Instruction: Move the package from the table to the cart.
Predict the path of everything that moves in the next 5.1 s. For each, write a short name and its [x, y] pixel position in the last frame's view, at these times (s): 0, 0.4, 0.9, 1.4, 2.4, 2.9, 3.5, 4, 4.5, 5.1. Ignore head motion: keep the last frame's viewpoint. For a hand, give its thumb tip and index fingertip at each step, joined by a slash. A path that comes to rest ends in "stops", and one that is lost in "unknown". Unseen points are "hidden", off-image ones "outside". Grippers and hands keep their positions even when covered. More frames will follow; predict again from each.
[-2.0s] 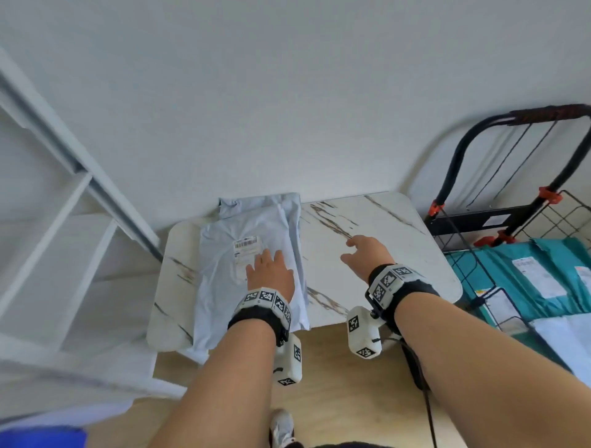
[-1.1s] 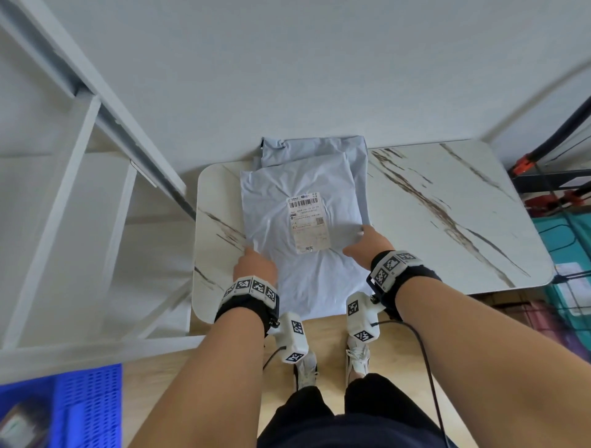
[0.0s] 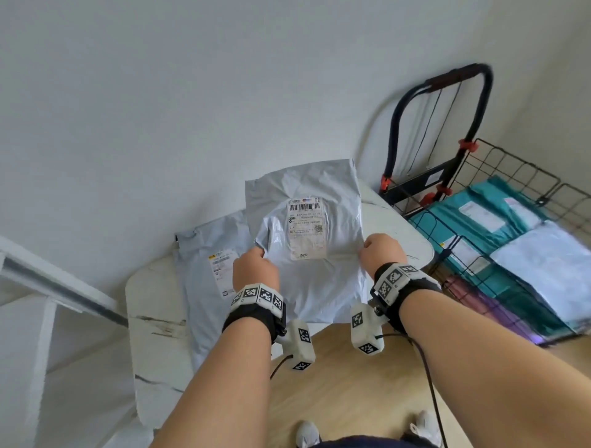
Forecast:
gray mailer with white barcode label: [307, 240] [428, 232] [543, 220] [538, 202] [493, 213] [494, 215] [488, 209] stops
left hand: [257, 262]/[262, 250] [381, 233]/[379, 225] [499, 203]/[494, 198] [501, 178]/[500, 181] [465, 219]/[475, 203] [465, 222]/[474, 205] [502, 200]/[501, 187] [495, 234]/[485, 215] [367, 243]/[357, 227] [215, 294]/[211, 289]
right hand: [368, 249]/[365, 250] [491, 254]/[481, 257] outside [577, 235]/[571, 234] [511, 237]/[515, 213] [511, 239]/[511, 218] [556, 224]/[570, 216] [561, 240]/[570, 224] [432, 240]/[439, 221] [276, 271]/[284, 250]

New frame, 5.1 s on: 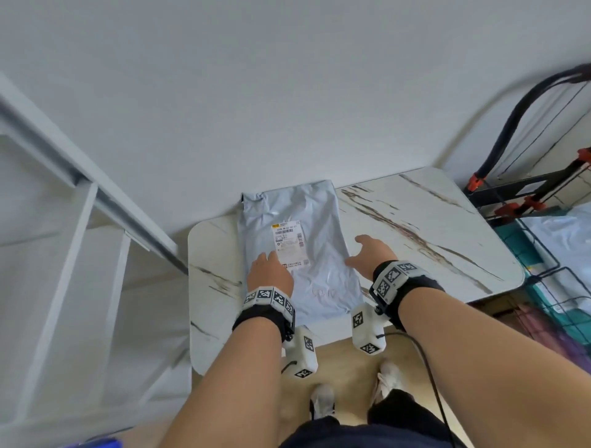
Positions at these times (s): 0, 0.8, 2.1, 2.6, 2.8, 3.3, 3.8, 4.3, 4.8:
crinkled gray mailer with yellow-marked label: [297, 248] [299, 256] [504, 281] outside outside outside outside outside outside
left hand: [281, 267]/[276, 261] [258, 266]/[260, 271] [465, 246]/[460, 254] outside outside outside outside outside outside
right hand: [349, 259]/[358, 238] [339, 242]/[341, 245] outside/[587, 306] outside outside outside outside outside outside

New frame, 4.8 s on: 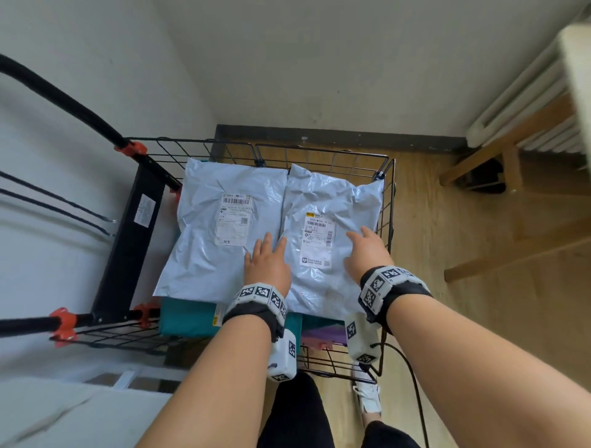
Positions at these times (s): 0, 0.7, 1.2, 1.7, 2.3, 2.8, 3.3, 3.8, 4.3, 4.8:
smooth gray mailer with yellow-marked label: outside outside outside outside outside outside outside outside outside [262, 380]
left hand: [284, 261]/[282, 233] [223, 420]/[196, 383] outside outside outside outside outside outside outside outside
right hand: [357, 255]/[350, 231] [332, 341]/[312, 307] outside outside outside outside outside outside outside [335, 369]/[320, 369]

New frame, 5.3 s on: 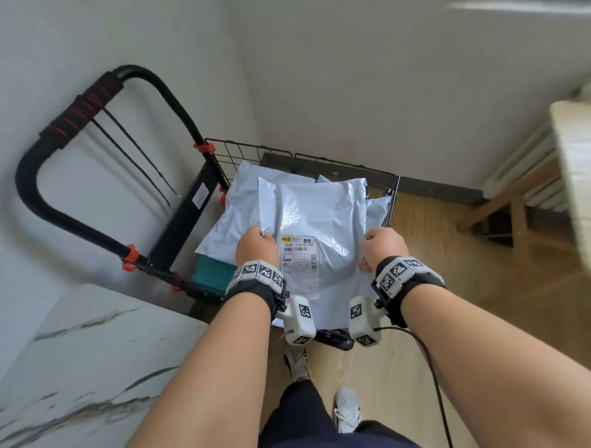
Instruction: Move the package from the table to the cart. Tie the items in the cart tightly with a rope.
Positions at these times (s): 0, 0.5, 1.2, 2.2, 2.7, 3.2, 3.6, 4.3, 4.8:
smooth gray mailer with yellow-marked label: [316, 248] [334, 238] [337, 251] [320, 247] stops
left hand: [264, 232]/[265, 243] [296, 217]/[295, 212] [308, 246]/[303, 212] [282, 232]/[286, 215] [245, 263]/[238, 243] [123, 280]/[117, 260] [17, 252]/[17, 232] [10, 135]/[9, 124] [35, 133]/[46, 130]
right hand: [372, 251]/[362, 252] [375, 233]/[364, 229] [349, 239]/[347, 221] [346, 222]/[343, 211] [316, 216]/[309, 193] [219, 221]/[217, 201] [116, 213]/[115, 190] [96, 114]/[100, 100] [96, 119]/[108, 119]

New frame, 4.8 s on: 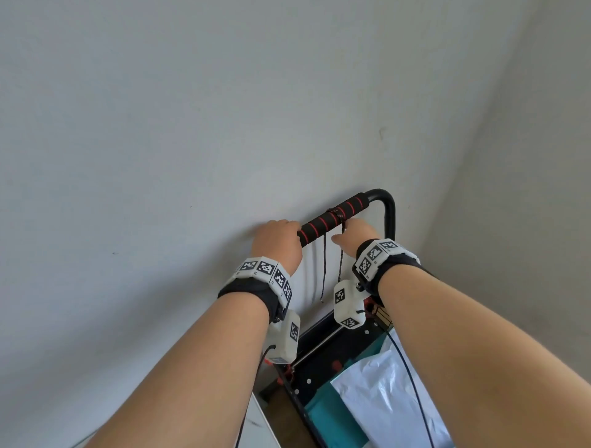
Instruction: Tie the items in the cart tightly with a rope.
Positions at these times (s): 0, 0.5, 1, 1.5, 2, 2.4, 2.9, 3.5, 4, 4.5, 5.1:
dark red-flecked bungee cord: [336, 231] [332, 228] [303, 244] [239, 219] [167, 260] [141, 278] [129, 293] [208, 345] [215, 330] [319, 327] outside
left hand: [292, 235]/[298, 231] [283, 235]/[291, 224] [275, 265]/[287, 250] [141, 271]/[149, 285] [45, 321]/[79, 357] [2, 345]/[46, 383] outside outside/[148, 431] [142, 407]/[141, 402] [233, 386]/[236, 375] outside
right hand: [337, 233]/[342, 232] [342, 221]/[336, 225] [312, 261]/[285, 266] [298, 299]/[268, 294] [183, 408]/[191, 384] outside [197, 430]/[216, 435] [184, 397]/[187, 409] [236, 395]/[240, 385] outside outside

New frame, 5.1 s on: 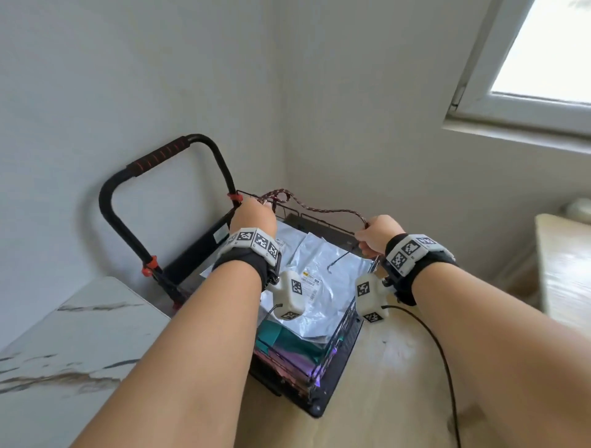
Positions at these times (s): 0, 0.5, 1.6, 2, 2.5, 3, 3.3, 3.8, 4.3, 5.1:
dark red-flecked bungee cord: [295, 200] [353, 202] [307, 185] [305, 192] [297, 208] [289, 213] [287, 216] [284, 221] [286, 219] [283, 198]
left hand: [263, 201]/[255, 210] [319, 206]/[309, 215] [288, 190]/[283, 198] [292, 199]/[288, 206] [287, 206]/[284, 211] [283, 211]/[285, 215] [285, 214]/[288, 218] [286, 215]/[287, 220] [286, 213]/[287, 218] [280, 199]/[280, 206]
right hand: [357, 237]/[358, 243] [400, 217]/[399, 221] [337, 184]/[338, 189] [329, 193]/[329, 196] [322, 214]/[322, 215] [310, 224]/[312, 228] [309, 230]/[311, 233] [308, 239]/[309, 241] [308, 232]/[309, 236] [311, 209]/[312, 213]

